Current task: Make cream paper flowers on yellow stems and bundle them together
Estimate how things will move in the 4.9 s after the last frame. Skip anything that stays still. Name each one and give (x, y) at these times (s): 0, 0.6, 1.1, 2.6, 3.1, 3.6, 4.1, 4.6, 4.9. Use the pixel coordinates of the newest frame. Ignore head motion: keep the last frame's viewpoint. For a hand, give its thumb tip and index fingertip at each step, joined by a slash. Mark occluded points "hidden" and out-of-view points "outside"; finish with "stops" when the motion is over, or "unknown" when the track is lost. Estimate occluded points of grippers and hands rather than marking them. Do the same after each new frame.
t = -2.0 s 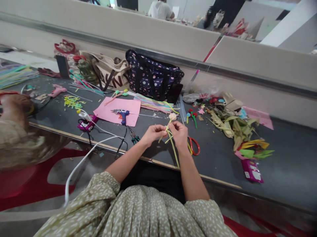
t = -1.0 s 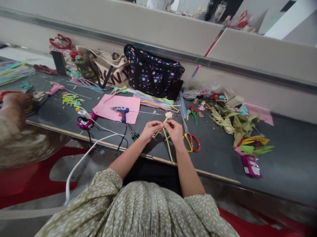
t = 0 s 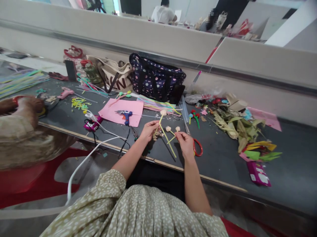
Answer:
bunch of cream paper flowers with long yellow stem: (161, 122) (170, 138) (164, 146) (164, 120) (165, 116) (163, 115) stops
cream paper flower on yellow stem: (170, 131) (170, 131) (170, 131) (170, 131) (170, 131) (179, 123) (173, 119) (166, 112) hidden
left hand: (161, 124)/(159, 122) (169, 140)/(168, 137) (166, 150)/(164, 147) (165, 121)/(164, 119) (165, 118)/(164, 117) stops
right hand: (178, 133)/(175, 134) (170, 143)/(169, 145) (166, 152)/(166, 151) (179, 137)/(178, 137) (175, 135)/(174, 137) (180, 125)/(180, 126) (175, 122)/(175, 124) (167, 116)/(167, 119) (165, 118)/(165, 119)

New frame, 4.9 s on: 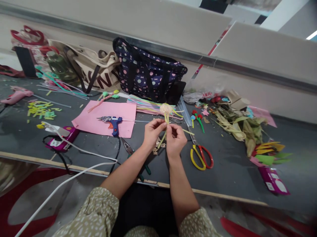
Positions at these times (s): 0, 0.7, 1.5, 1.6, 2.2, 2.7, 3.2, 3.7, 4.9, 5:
bunch of cream paper flowers with long yellow stem: (166, 120) (164, 117) (178, 121) (179, 121) (172, 122) stops
left hand: (168, 124)/(166, 123) (164, 122)/(163, 119) (171, 127)/(169, 123) (169, 125)/(168, 122) (171, 127)/(169, 124) stops
right hand: (169, 127)/(168, 127) (170, 130)/(169, 127) (179, 127)/(178, 127) (182, 127)/(180, 127) (173, 126)/(173, 127) (173, 126)/(174, 125) (174, 127)/(175, 126) (173, 127)/(175, 125) (173, 127)/(174, 129) (173, 127)/(174, 129)

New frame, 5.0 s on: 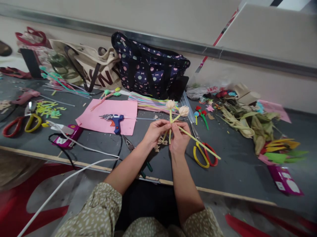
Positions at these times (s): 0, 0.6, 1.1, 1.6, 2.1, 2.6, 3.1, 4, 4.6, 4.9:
left hand: (172, 126)/(170, 125) (171, 125)/(169, 125) (171, 124)/(169, 124) (168, 121)/(166, 120) (172, 123)/(170, 124) (175, 126)/(173, 126) (174, 126)/(173, 127) (168, 121)/(167, 120) stops
right hand: (173, 124)/(175, 126) (173, 124)/(174, 124) (173, 123)/(174, 123) (172, 124)/(173, 120) (176, 121)/(175, 122) (182, 119)/(180, 120) (179, 120)/(177, 121) (179, 121)/(176, 120) (175, 122)/(173, 123) (176, 122)/(174, 123)

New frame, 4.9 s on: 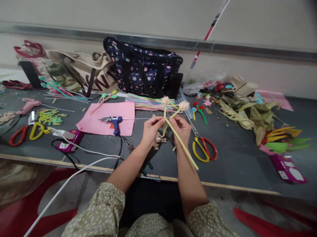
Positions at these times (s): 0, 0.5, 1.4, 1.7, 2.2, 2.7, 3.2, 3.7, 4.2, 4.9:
left hand: (166, 120)/(166, 119) (165, 120)/(164, 119) (166, 121)/(165, 121) (169, 122)/(168, 122) (169, 124)/(168, 123) (164, 120)/(164, 119) (168, 123)/(167, 123) stops
right hand: (172, 120)/(170, 121) (165, 124)/(165, 124) (170, 120)/(169, 119) (170, 120)/(170, 119) (172, 120)/(171, 120) (166, 123)/(167, 117) (170, 120)/(169, 119) stops

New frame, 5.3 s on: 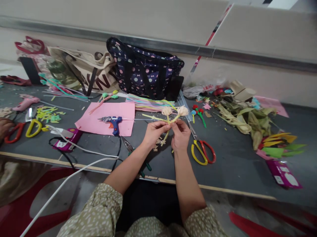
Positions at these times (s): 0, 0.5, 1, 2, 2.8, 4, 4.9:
bunch of cream paper flowers with long yellow stem: (170, 120) (170, 118) (161, 114) (170, 118) (171, 120) (168, 119) (168, 118)
left hand: (171, 126)/(169, 126) (171, 126)/(171, 128) (165, 121)/(165, 123) (171, 127)/(169, 126) (171, 126)/(170, 127) (168, 124)/(167, 124) (167, 123)/(166, 124)

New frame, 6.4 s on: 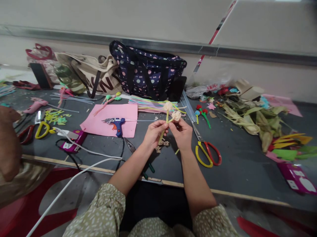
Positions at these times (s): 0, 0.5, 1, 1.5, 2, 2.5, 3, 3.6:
bunch of cream paper flowers with long yellow stem: (169, 118) (163, 116) (159, 117) (189, 152) (204, 154) (197, 143) (187, 134) (196, 133)
cream paper flower on yellow stem: (177, 151) (177, 151) (192, 150) (220, 148) (235, 139) (271, 130) (250, 135) (223, 136)
left hand: (169, 125)/(167, 125) (164, 122)/(162, 122) (162, 121)/(158, 121) (191, 157)/(185, 153) (202, 159)/(199, 156) (199, 148)/(195, 146) (192, 141)/(186, 138) (204, 145)/(196, 142)
right hand: (170, 124)/(169, 124) (200, 126)/(199, 127) unknown

